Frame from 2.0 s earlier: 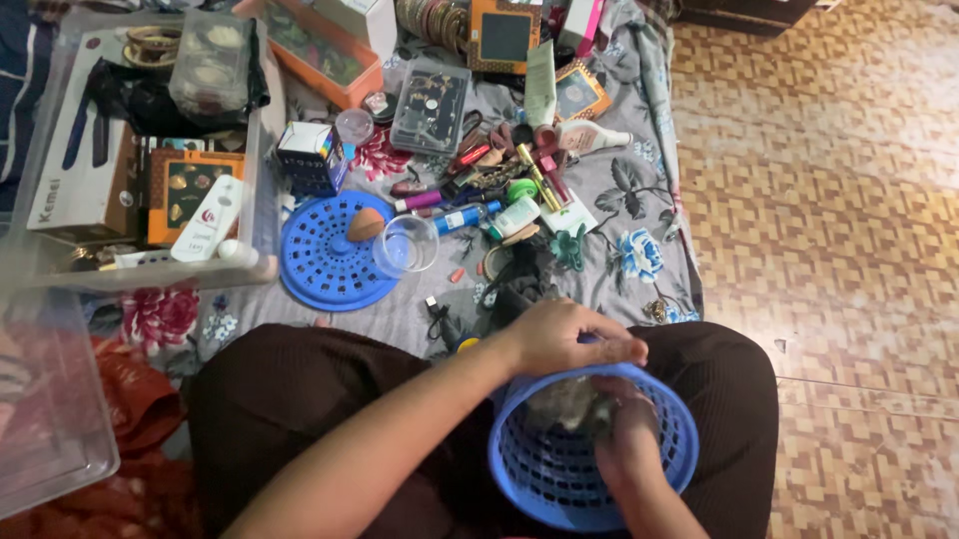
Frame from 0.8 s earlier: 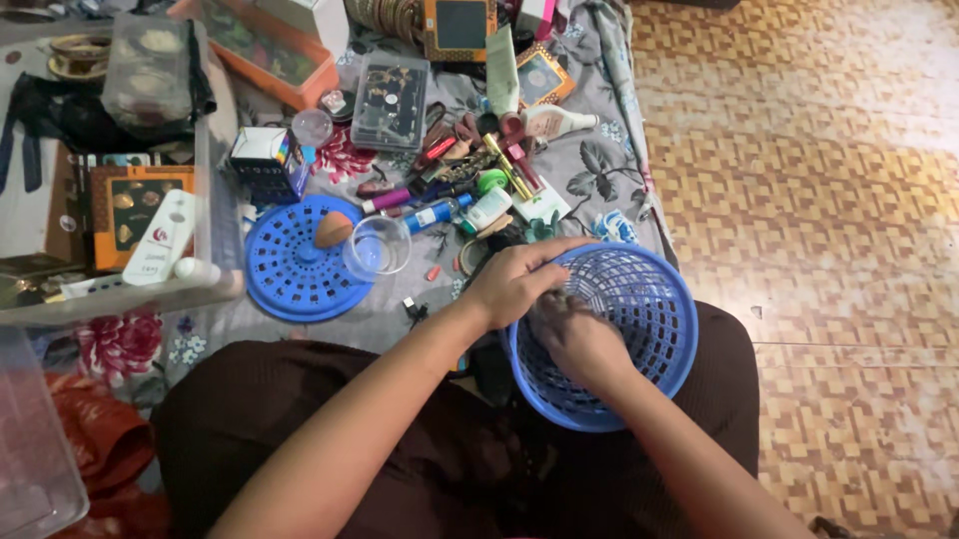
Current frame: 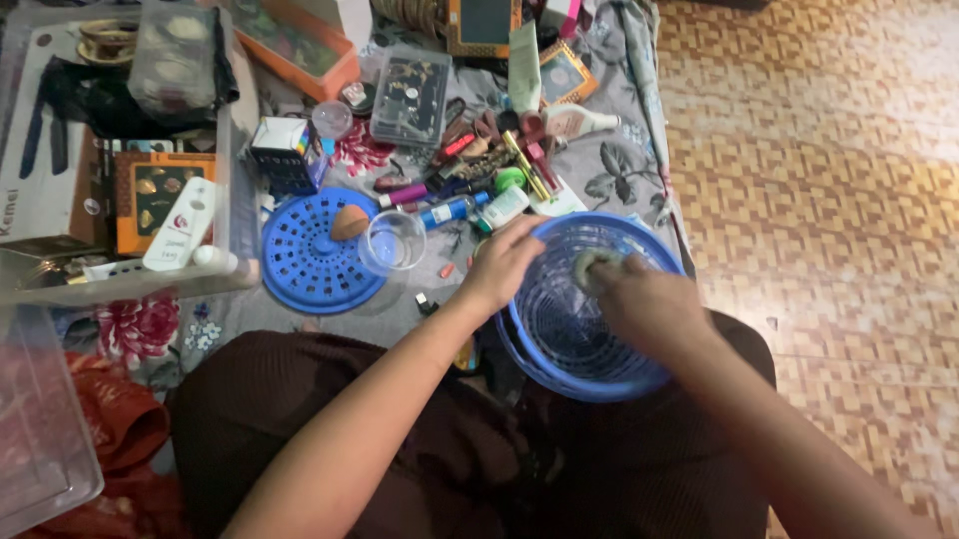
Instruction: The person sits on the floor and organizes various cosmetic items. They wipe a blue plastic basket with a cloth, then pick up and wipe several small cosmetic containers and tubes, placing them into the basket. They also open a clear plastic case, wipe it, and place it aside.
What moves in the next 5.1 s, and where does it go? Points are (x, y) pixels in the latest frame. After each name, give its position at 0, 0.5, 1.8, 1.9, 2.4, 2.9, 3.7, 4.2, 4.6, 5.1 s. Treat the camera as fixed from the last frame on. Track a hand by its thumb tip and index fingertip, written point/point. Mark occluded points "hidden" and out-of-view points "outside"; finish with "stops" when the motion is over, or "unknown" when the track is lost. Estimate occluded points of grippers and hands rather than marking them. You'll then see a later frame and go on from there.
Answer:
blue plastic basket: (593, 305) (535, 229) (528, 241) (527, 236) (573, 256) (562, 195) (495, 179) (535, 155) (529, 234) (530, 297)
gray-green wiping cloth: (593, 269) (595, 266) (584, 255) (559, 264) (589, 178) (607, 269) (570, 248) (560, 175) (599, 277) (577, 283)
left hand: (539, 240)/(551, 220) (512, 228)/(518, 220) (505, 210)/(542, 213) (503, 200)/(534, 200) (563, 265)/(571, 226) (498, 193)/(533, 166) (429, 188)/(463, 161) (508, 197)/(524, 180) (465, 187)/(487, 198) (509, 246)/(513, 259)
right hand: (615, 295)/(600, 277) (606, 277)/(607, 256) (568, 294)/(579, 267) (529, 312)/(536, 288) (598, 178)/(586, 143) (526, 270)/(524, 238) (586, 233)/(592, 205) (576, 202)/(563, 170) (604, 247)/(616, 229) (571, 257)/(576, 237)

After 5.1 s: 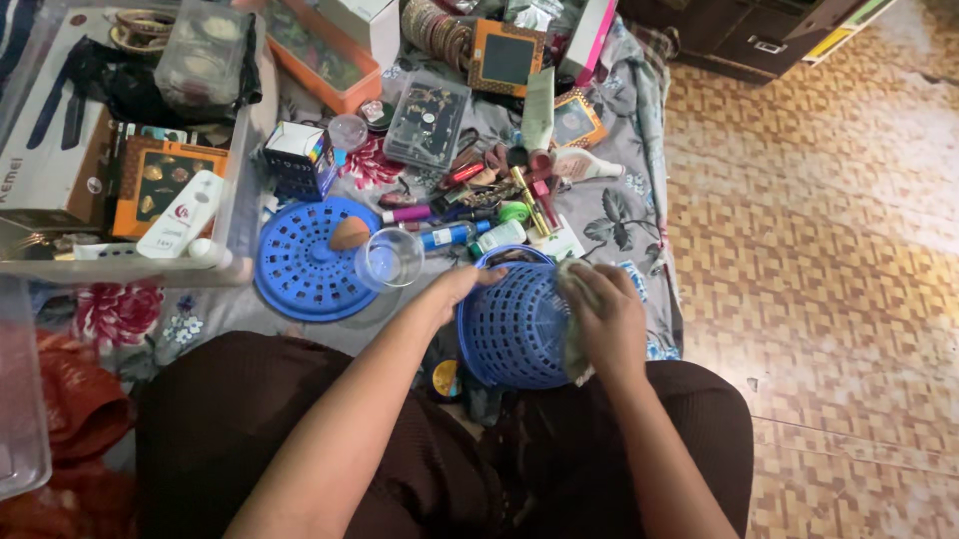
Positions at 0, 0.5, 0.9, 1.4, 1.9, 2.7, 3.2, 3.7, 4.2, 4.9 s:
blue plastic basket: (521, 323) (511, 320) (522, 318) (518, 317) (529, 315) (521, 326) (533, 321) (535, 333) (533, 326) (519, 226)
gray-green wiping cloth: (574, 314) (524, 318) (575, 390) (556, 303) (603, 377) (556, 343) (538, 369) (555, 390) (555, 391) (668, 332)
left hand: (505, 271)/(507, 284) (499, 270)/(492, 283) (495, 262)/(487, 285) (498, 263)/(487, 282) (495, 262)/(490, 282) (491, 267)/(482, 289) (492, 266)/(490, 287) (493, 276)/(487, 300) (497, 267)/(492, 286) (471, 197)/(476, 195)
right hand: (570, 289)/(576, 270) (530, 306)/(511, 298) (584, 361)/(595, 352) (551, 287)/(550, 264) (607, 356)/(595, 333) (567, 309)/(557, 298) (548, 346)/(546, 333) (567, 376)/(574, 360) (578, 363)/(593, 362) (663, 309)/(701, 297)

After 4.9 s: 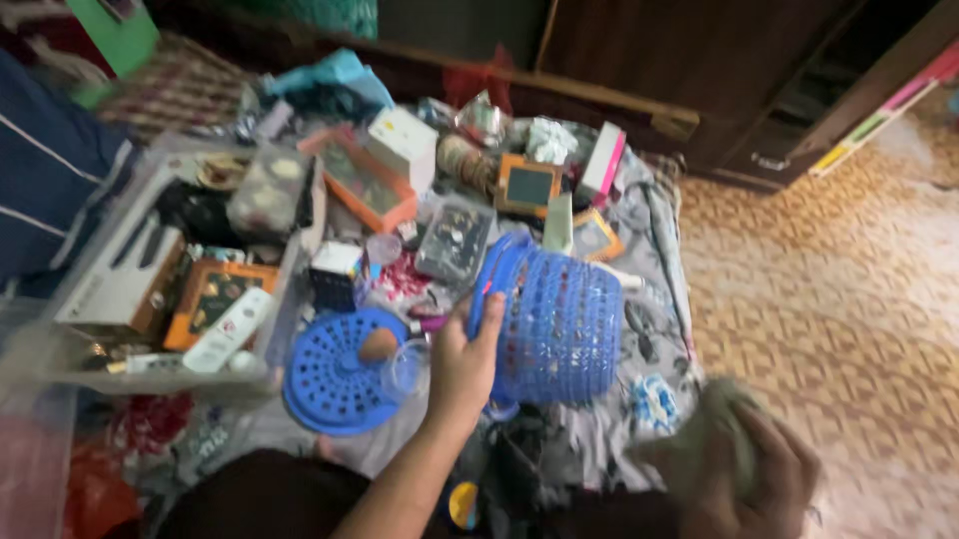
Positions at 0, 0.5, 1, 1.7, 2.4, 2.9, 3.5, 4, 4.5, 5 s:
blue plastic basket: (545, 326) (566, 354) (563, 319) (579, 278) (589, 384) (604, 414) (600, 413) (597, 409) stops
gray-green wiping cloth: (701, 443) (587, 315) (589, 297) (583, 386) (609, 373) (573, 405) (564, 406) (553, 407) (575, 416) (575, 447)
left hand: (498, 300)/(504, 295) (550, 351)/(545, 345) (526, 314)/(532, 293) (520, 325)/(519, 298) (540, 350)/(523, 298) (544, 397)/(555, 337) (545, 393)/(551, 337) stops
right hand: (694, 417)/(731, 408) (569, 278)/(566, 264) (543, 339)/(548, 311) (611, 356)/(587, 341) (611, 395)/(625, 372) (574, 390)/(578, 381) (575, 426)/(555, 406) (543, 417)/(543, 409) (573, 424)/(569, 411) (582, 461)/(577, 460)

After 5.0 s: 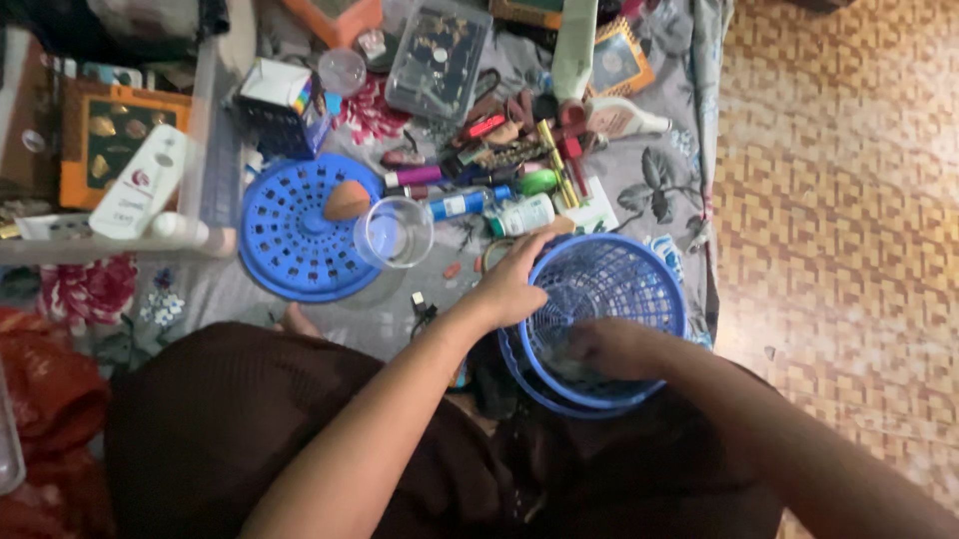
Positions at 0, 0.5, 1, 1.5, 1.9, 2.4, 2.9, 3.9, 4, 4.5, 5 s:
blue plastic basket: (601, 322) (623, 317) (758, 289) (707, 293) stops
gray-green wiping cloth: (569, 350) (603, 365) (679, 305) (658, 314) (696, 328) (573, 338) (559, 330) (497, 328) (512, 331) (516, 325) (529, 320)
slim blue bottle with white label: (466, 204) (466, 204) (466, 204) (466, 204) (466, 204) (466, 204) (517, 232) (473, 272) (476, 276) (487, 292) (532, 307)
crumpled black plastic bag: hidden hidden (546, 297) (476, 318) (451, 394) (415, 356) stops
left hand: (538, 290)/(557, 229) (558, 274)/(562, 220) (576, 329)/(590, 278) (481, 300)/(479, 297) (471, 340)/(454, 312) (477, 259)/(477, 250) (489, 244)/(473, 215) (442, 240)/(495, 260) (478, 276)/(540, 299) (489, 282)/(487, 283) (508, 275)/(503, 248)
right hand: (576, 366)/(570, 363) (602, 361)/(592, 358) (681, 313)/(683, 283) (643, 340)/(650, 283) (682, 358)/(708, 295) (582, 362)/(576, 318) (579, 328)/(566, 300) (470, 393)/(473, 338) (495, 372)/(503, 314) (507, 337)/(505, 325) (514, 331)/(540, 320)

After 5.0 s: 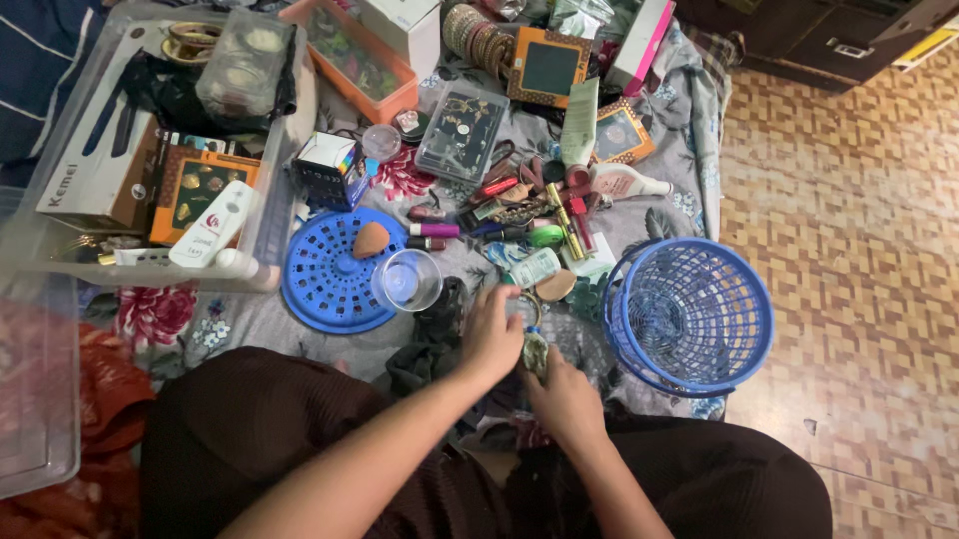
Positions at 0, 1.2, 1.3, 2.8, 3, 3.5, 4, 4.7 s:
gray-green wiping cloth: (535, 358) (560, 343) (585, 349) (620, 343) (608, 354) (571, 374) (564, 396) (567, 369)
slim blue bottle with white label: (533, 341) hidden hidden (520, 440) stops
white bottle with teal cap: (532, 269) (543, 387) (557, 398) (559, 317) (553, 369) (541, 358) (532, 388) (544, 349)
left hand: (517, 318)/(512, 293) (557, 411)/(552, 366) (567, 429)/(577, 382) (579, 329)/(564, 306) (553, 332)/(565, 329) (551, 354)/(546, 311) (534, 355)/(541, 326) (531, 311)/(533, 290)
right hand: (521, 368)/(546, 359) (521, 400)/(527, 366) (525, 398)/(537, 366) (587, 378)/(606, 335) (670, 357)/(604, 326) (557, 394)/(550, 350) (542, 377)/(538, 357) (544, 382)/(558, 344)

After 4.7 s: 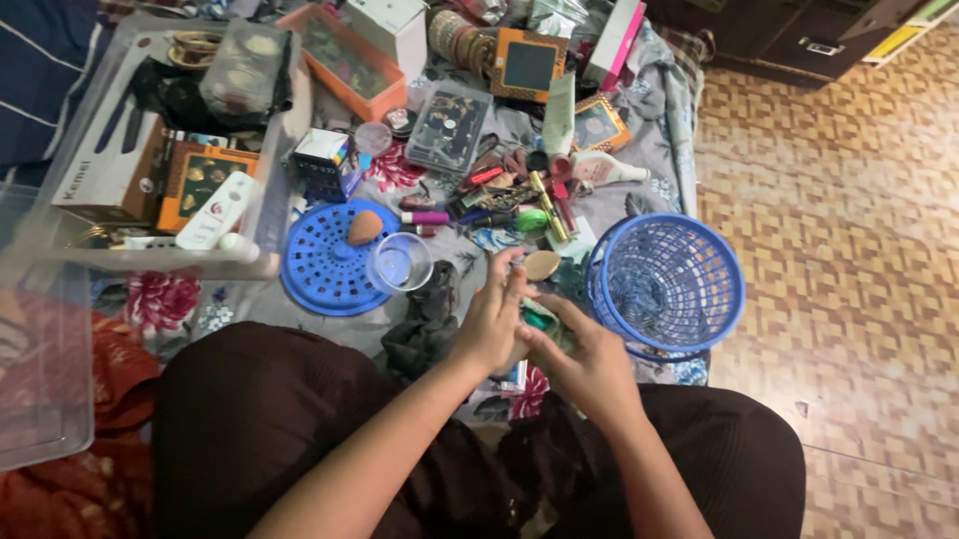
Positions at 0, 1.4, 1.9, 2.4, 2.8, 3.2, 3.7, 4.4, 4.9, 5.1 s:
gray-green wiping cloth: (551, 326) (672, 289) (633, 256) (496, 299) (510, 281) (548, 268) (482, 282) (469, 299) (519, 354) (519, 354)
slim blue bottle with white label: (514, 376) (683, 260) (661, 277) (640, 292) stops
white bottle with teal cap: (533, 319) (624, 281) stops
flat white and green compact case: (574, 238) (574, 238) (574, 238) (574, 238) (574, 238) (567, 239) (480, 239) (475, 256) (513, 287) (513, 285)
left hand: (517, 275)/(520, 261) (514, 285)/(511, 279) (509, 283)/(492, 266) (429, 235)/(417, 217) (457, 234)/(447, 214) (459, 230)/(449, 210) (462, 212)/(496, 222) (463, 225)/(499, 234) (515, 319)/(520, 248) (519, 316)/(520, 247)
right hand: (530, 337)/(543, 305) (662, 264)/(692, 274) (602, 264)/(631, 235) (524, 293)/(525, 274) (534, 276)/(538, 246) (552, 238)/(588, 226) (490, 256)/(515, 244) (478, 304)/(489, 262) (535, 295)/(525, 274) (532, 291)/(537, 258)

